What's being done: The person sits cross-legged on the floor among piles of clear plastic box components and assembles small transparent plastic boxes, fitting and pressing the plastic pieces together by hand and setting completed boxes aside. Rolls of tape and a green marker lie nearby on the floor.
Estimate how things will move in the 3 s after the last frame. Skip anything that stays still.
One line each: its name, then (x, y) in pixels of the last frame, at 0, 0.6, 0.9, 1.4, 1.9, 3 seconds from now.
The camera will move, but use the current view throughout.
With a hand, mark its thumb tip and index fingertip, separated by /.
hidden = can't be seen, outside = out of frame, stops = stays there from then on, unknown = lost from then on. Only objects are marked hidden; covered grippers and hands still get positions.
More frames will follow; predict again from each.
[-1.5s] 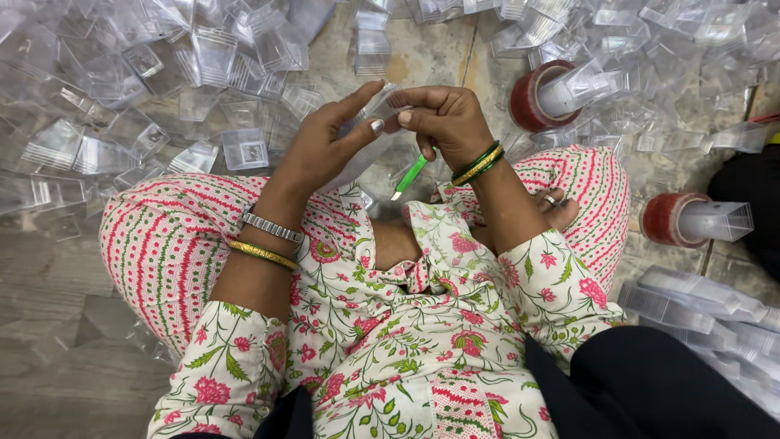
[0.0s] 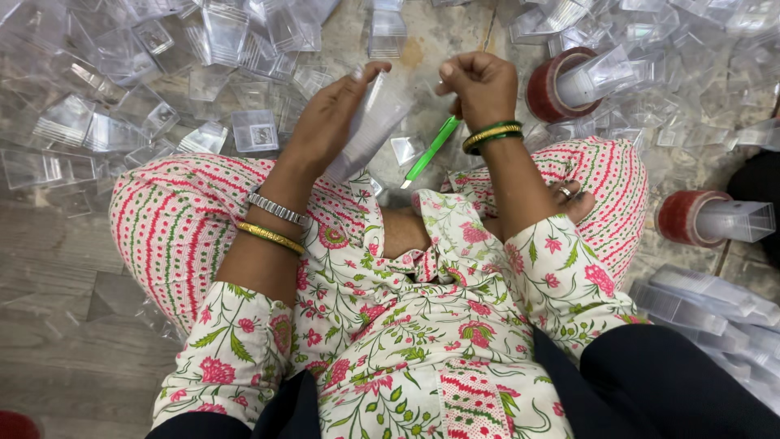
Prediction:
stack of clear plastic box pieces: (368, 124) (394, 154) (400, 157) (410, 153) (411, 144) (406, 144)
green pen-shaped cutter: (431, 150) hidden hidden hidden (426, 169) hidden
left hand: (364, 75)/(389, 70) (372, 96)/(389, 84) (375, 127)/(396, 106) (393, 123)/(407, 112) (364, 83)/(384, 83) (390, 114)/(403, 136)
right hand: (443, 69)/(441, 68) (424, 181)/(410, 103) (434, 174)/(425, 104) (453, 174)/(438, 90) (467, 159)/(441, 69) (460, 143)/(432, 81)

